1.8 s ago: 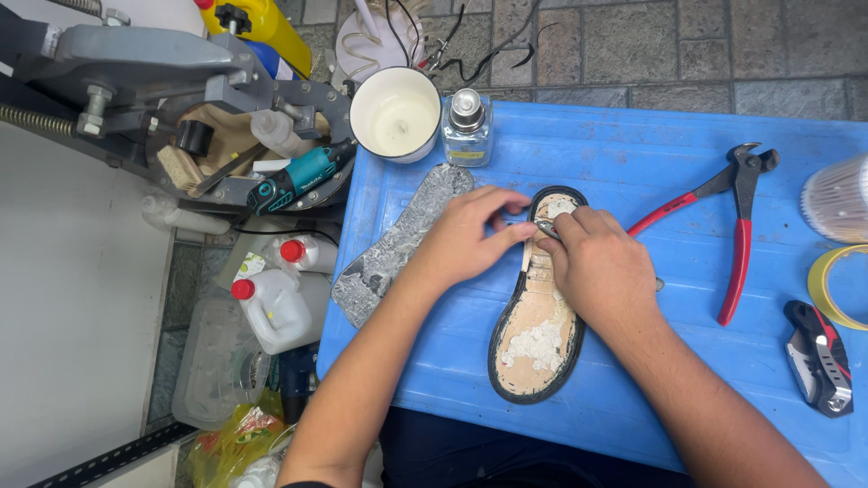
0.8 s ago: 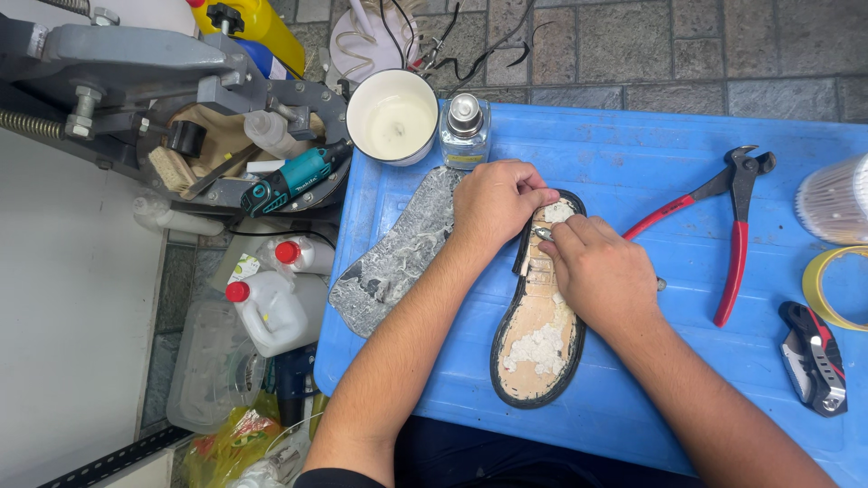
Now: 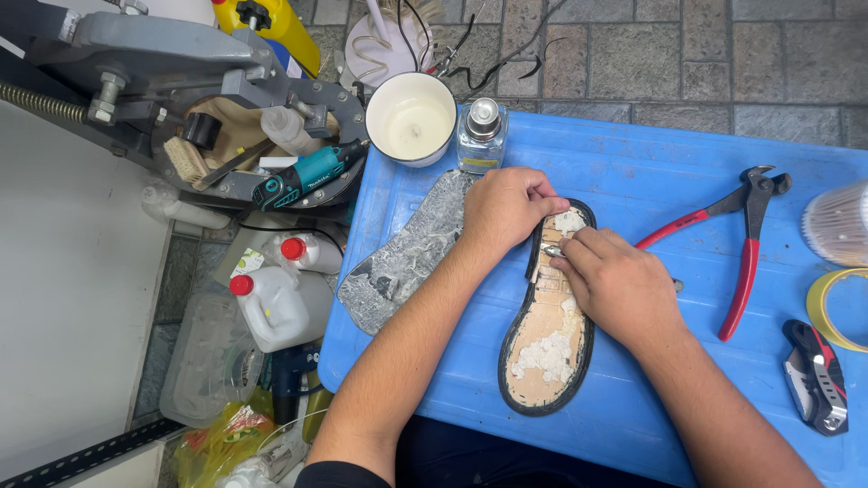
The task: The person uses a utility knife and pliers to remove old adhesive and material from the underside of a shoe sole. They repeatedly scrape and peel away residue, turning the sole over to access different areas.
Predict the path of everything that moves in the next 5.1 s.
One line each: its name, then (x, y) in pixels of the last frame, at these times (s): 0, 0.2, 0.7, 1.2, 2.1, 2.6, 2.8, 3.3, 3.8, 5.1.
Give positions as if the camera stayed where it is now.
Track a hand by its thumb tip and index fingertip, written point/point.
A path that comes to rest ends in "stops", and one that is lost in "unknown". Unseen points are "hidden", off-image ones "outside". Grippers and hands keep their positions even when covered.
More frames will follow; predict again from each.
tan shoe sole with black rim: (549, 309) (548, 309) (547, 306) (545, 306) (548, 306) (545, 305) (545, 304) (547, 301) (548, 288) (532, 307)
slim gray and red utility knife: (612, 267) (617, 267) (584, 250) (579, 243) (607, 259) (611, 256) (611, 255) (604, 255) (623, 244) (607, 264)
left hand: (568, 207)/(549, 206) (562, 214)/(547, 197) (541, 250)/(535, 228) (532, 243)/(535, 232) (555, 284)/(540, 206) (553, 283)/(538, 205) (554, 282)/(538, 203) (535, 273)/(535, 208) (526, 230)/(522, 232) (514, 204)/(533, 230)
right hand: (555, 264)/(570, 255) (564, 257)/(581, 249) (565, 247)/(577, 237) (568, 242)/(579, 236) (558, 250)/(566, 240) (560, 254)/(566, 242) (560, 256)/(565, 245) (571, 253)/(584, 242) (570, 237)/(621, 197) (556, 259)/(561, 231)

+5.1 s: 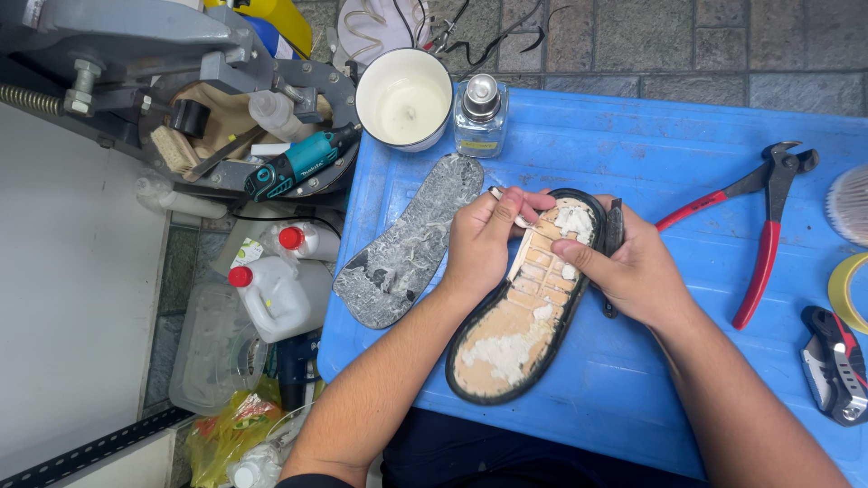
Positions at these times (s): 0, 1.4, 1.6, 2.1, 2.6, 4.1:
tan shoe sole with black rim: (534, 297) (544, 302) (545, 307) (556, 309) (550, 316) (561, 317)
slim gray and red utility knife: (613, 251) (634, 252) (636, 252) (646, 245) (622, 252) (628, 234)
left hand: (513, 190)/(534, 217) (554, 238)/(556, 235) (550, 243)/(560, 237) (567, 242)/(550, 219) (544, 239)/(554, 219) (551, 230)/(548, 223)
right hand: (559, 247)/(564, 218) (583, 241)/(579, 219) (587, 246)/(581, 222) (589, 241)/(589, 232) (576, 239)/(576, 235) (580, 233)/(599, 196)

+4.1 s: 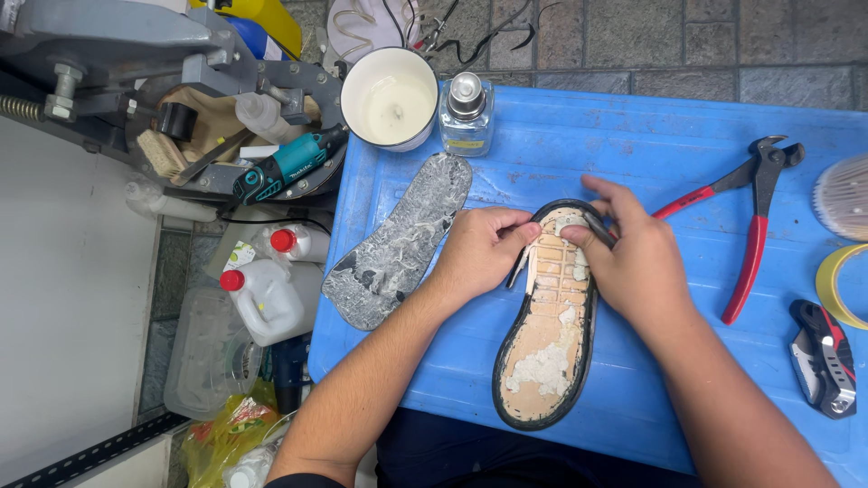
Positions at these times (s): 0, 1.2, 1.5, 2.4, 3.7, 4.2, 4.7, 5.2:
tan shoe sole with black rim: (549, 314) (576, 225) (571, 224) (564, 220) (568, 216) stops
slim gray and red utility knife: (613, 230) (724, 274) (745, 277) (724, 286) (728, 287) (731, 288) (732, 283) (743, 276)
left hand: (538, 227)/(536, 221) (601, 251)/(617, 240) (613, 250)/(605, 245) (597, 248)/(578, 227) (604, 261)/(584, 238) (608, 265)/(585, 241) (606, 259)/(586, 238) (608, 253)/(591, 235)
right hand: (566, 230)/(584, 193) (740, 254)/(734, 206) (773, 244)/(756, 222) (689, 263)/(696, 230) (676, 266)/(701, 259) (681, 269)/(701, 262) (691, 264)/(691, 260) (709, 265)/(714, 253)

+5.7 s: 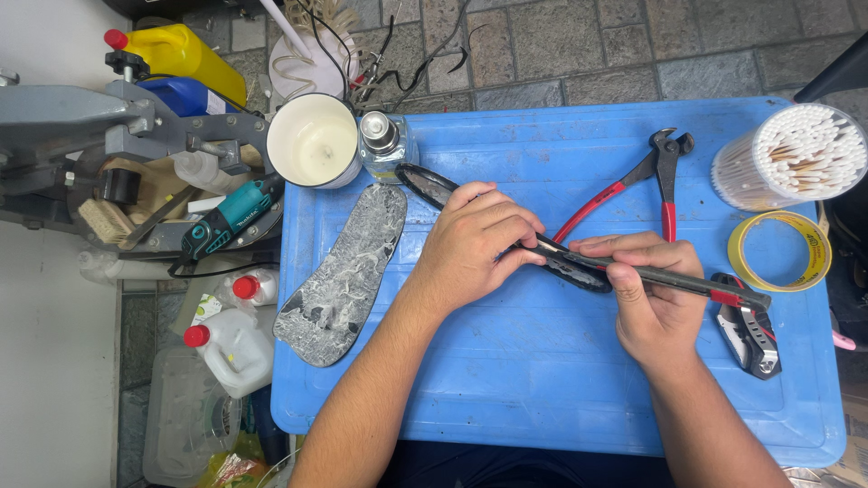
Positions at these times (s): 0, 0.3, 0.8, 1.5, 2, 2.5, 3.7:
slim gray and red utility knife: (660, 277) (666, 278) (671, 280) (680, 283) (683, 290) (693, 294) (664, 268)
right hand: (611, 266)/(626, 257) (615, 269)/(629, 260) (619, 272)/(635, 263) (632, 276)/(646, 267) (641, 282)/(655, 272) (651, 285)/(662, 275) (617, 263)/(634, 254)

